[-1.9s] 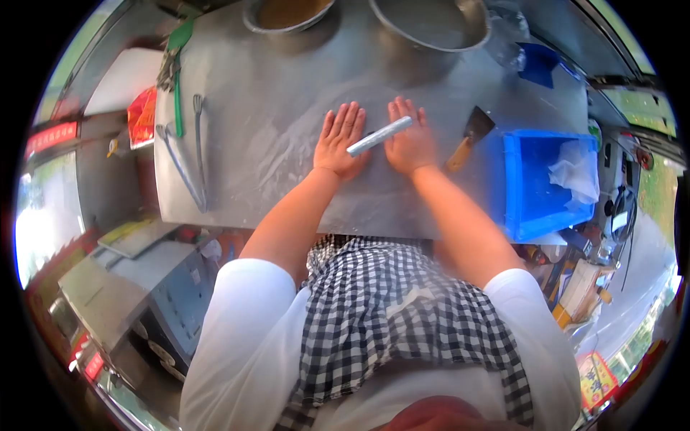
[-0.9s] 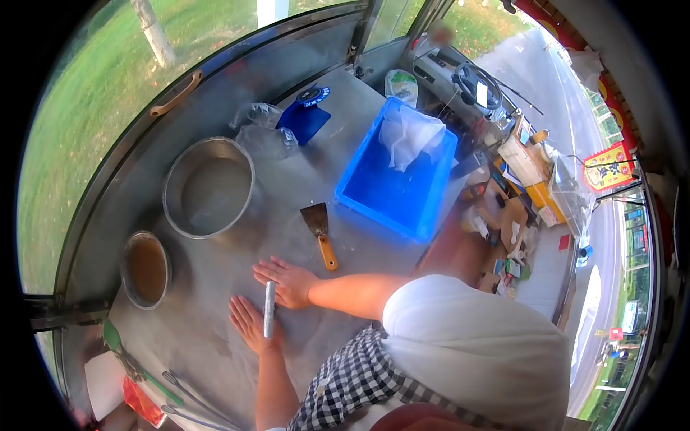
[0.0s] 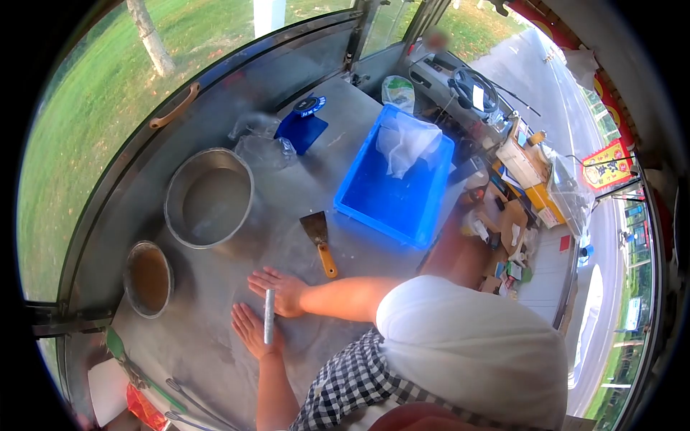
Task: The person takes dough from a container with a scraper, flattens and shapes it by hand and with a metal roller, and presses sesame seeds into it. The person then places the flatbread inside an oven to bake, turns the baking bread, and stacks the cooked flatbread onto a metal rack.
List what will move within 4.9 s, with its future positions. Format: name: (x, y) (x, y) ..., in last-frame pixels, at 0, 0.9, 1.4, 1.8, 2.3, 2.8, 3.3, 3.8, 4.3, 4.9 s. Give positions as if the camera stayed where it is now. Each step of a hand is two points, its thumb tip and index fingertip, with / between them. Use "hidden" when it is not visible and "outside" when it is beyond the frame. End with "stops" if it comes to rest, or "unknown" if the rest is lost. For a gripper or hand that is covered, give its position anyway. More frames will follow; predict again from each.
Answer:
round metal dough press with T-handle: (276, 316) (276, 313) (274, 313) (276, 313) (276, 313) (275, 313) (272, 314) (267, 315) (214, 376) (225, 388)
left hand: (264, 315)/(242, 306) (260, 312)/(237, 305) (261, 314)/(235, 307) (261, 314)/(236, 307) (261, 315)/(237, 308) (253, 320)/(238, 311) (273, 312)/(267, 315) (265, 320)/(261, 319) (205, 381)/(200, 383) (265, 357)/(245, 351)
right hand: (267, 307)/(252, 284) (263, 306)/(247, 285) (264, 305)/(245, 286) (264, 305)/(247, 286) (268, 305)/(250, 287) (269, 304)/(252, 289) (283, 280)/(271, 264) (291, 258)/(285, 242) (292, 286)/(288, 273) (283, 293)/(273, 283)

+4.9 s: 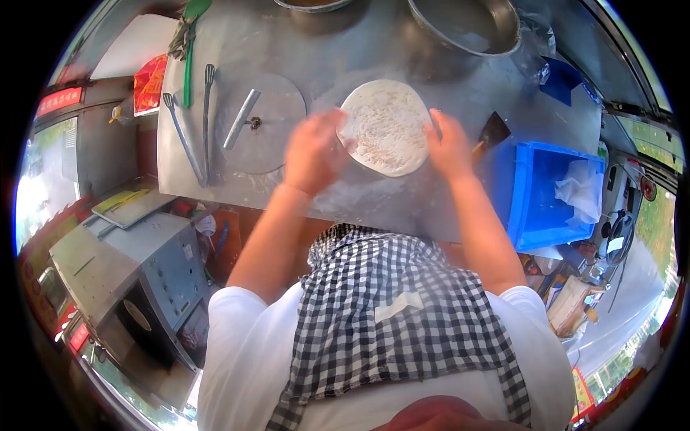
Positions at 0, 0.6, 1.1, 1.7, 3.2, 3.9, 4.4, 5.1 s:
raw white sesame flatbread: (385, 127) (383, 125) (383, 127) (388, 126) (386, 127) (386, 128) (346, 146) (334, 201)
left hand: (349, 143)/(344, 117) (428, 192)/(435, 153) (437, 154)/(440, 114) (426, 151)/(426, 115) (345, 177)/(330, 146) (358, 160)/(344, 132) (353, 139)/(356, 138) (358, 211)/(358, 186)
right hand: (429, 127)/(433, 112) (454, 144)/(458, 129) (468, 144)/(470, 131) (460, 142)/(461, 132) (421, 110)/(429, 109) (411, 106)/(414, 111) (337, 186)/(347, 182) (339, 269)/(331, 243)

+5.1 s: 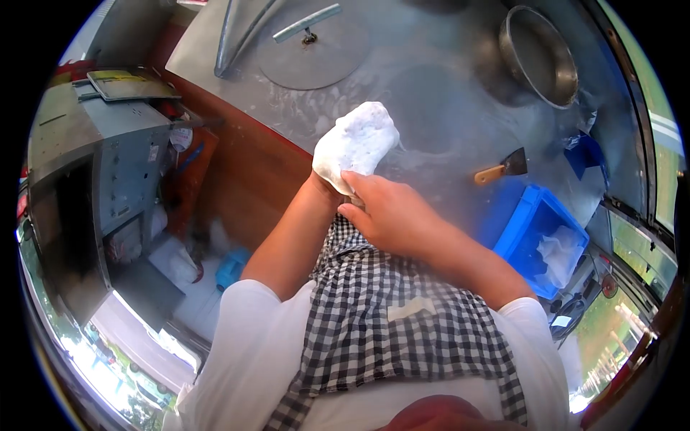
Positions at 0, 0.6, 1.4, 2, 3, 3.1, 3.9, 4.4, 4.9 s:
raw white sesame flatbread: (356, 145) (280, 176) (62, 223) (80, 207) (74, 201) (73, 201) (80, 186) (69, 188) (61, 194)
left hand: (391, 158)/(402, 134) (257, 149)/(268, 112) (62, 214)/(63, 212) (80, 187)/(77, 183) (75, 181)/(69, 176) (77, 177)/(70, 172) (71, 178)/(64, 181) (89, 199)/(76, 188) (79, 197)/(63, 187)
right hand: (346, 209)/(346, 177) (364, 245)/(355, 219) (151, 176)/(154, 163) (117, 193)/(116, 184) (100, 187)/(101, 179) (100, 187)/(102, 177) (102, 190)/(103, 179) (105, 189)/(108, 177) (103, 195)/(105, 183)

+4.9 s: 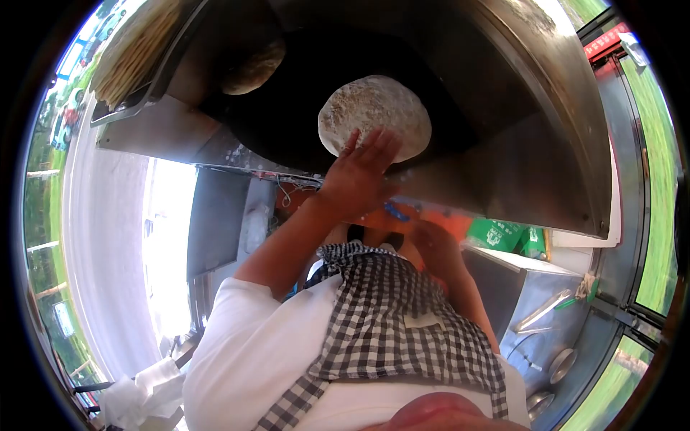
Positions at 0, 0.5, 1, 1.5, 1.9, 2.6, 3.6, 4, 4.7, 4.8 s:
raw white sesame flatbread: (374, 120) (394, 122) (415, 117) (422, 110) (428, 112) (454, 115) (459, 111) (457, 103) (441, 87) (441, 87)
left hand: (396, 185)/(397, 136) (366, 127)/(347, 91) (384, 186)/(383, 143) (409, 178)/(408, 131) (381, 135)/(370, 96) (419, 175)/(423, 135) (462, 163)/(466, 126) (448, 160)/(454, 121) (409, 118)/(401, 86) (383, 116)/(375, 87)
right hand: (413, 237)/(416, 222) (416, 238)/(418, 226) (419, 238)/(423, 228) (415, 234)/(418, 220) (419, 236)/(421, 224) (424, 241)/(426, 232) (423, 245)/(426, 236) (423, 239)/(428, 239) (423, 240)/(426, 229) (424, 239)/(427, 229)

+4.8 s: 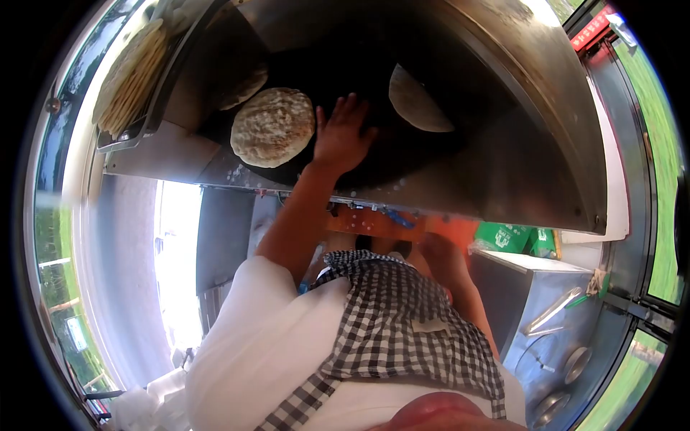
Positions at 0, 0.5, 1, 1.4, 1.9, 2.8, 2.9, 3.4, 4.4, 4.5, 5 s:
browned sesame flatbread: (273, 127) (275, 132) (289, 132) (332, 135) (388, 133) (403, 130) (404, 129) (400, 126) (408, 105) stops
browned sesame flatbread: (245, 87) (245, 87) (245, 87) (245, 87) (245, 87) (245, 87) (245, 87) (245, 87) (285, 142) (298, 148) (322, 152)
left hand: (373, 129)/(363, 100) (284, 118)/(263, 106) (322, 117)/(316, 98) (349, 117)/(338, 93) (414, 135)/(423, 111) (396, 161)/(407, 136) (397, 163)/(408, 138) (375, 155)/(382, 130) (308, 138)/(305, 126) (308, 137)/(304, 122) (342, 154)/(354, 138)
right hand: (422, 247)/(426, 237) (415, 244)/(419, 233) (416, 249)/(421, 238) (418, 248)/(422, 240) (415, 249)/(418, 237) (415, 252)/(419, 246) (414, 253)/(418, 247) (412, 257)/(415, 250) (399, 256)/(405, 252) (396, 257)/(404, 252) (391, 260)/(398, 255)

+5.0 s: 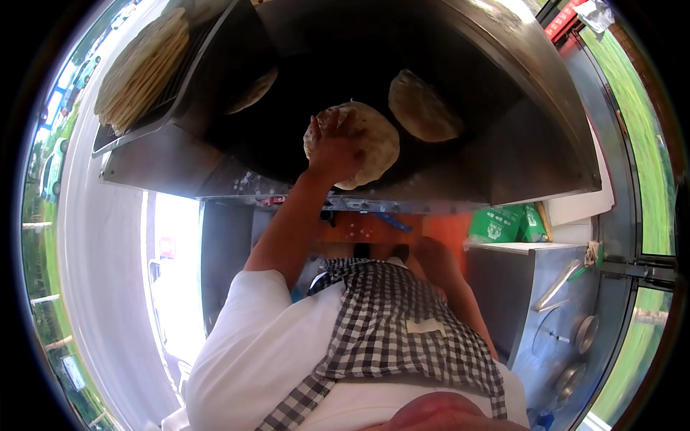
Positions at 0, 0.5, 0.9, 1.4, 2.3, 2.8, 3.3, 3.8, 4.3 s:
browned sesame flatbread: (351, 144) (373, 148) (390, 149) (404, 154) (395, 139) stops
browned sesame flatbread: (253, 92) (253, 92) (253, 92) (253, 92) (253, 92) (253, 92) (245, 122) (318, 153) (342, 150)
left hand: (358, 152)/(367, 137) (368, 144)/(372, 130) (371, 142)/(374, 124) (359, 163)/(349, 135) (331, 183)/(323, 159) (288, 141)/(273, 121) (298, 104)/(279, 94) (330, 155)/(330, 135) (346, 152)/(339, 121)
right hand: (414, 250)/(418, 245) (419, 257)/(421, 251) (435, 264)/(436, 259) (446, 273)/(447, 269) (438, 263)/(442, 252) (426, 263)/(431, 251) (431, 273)/(439, 265) (423, 269)/(430, 261) (427, 271)/(432, 264)

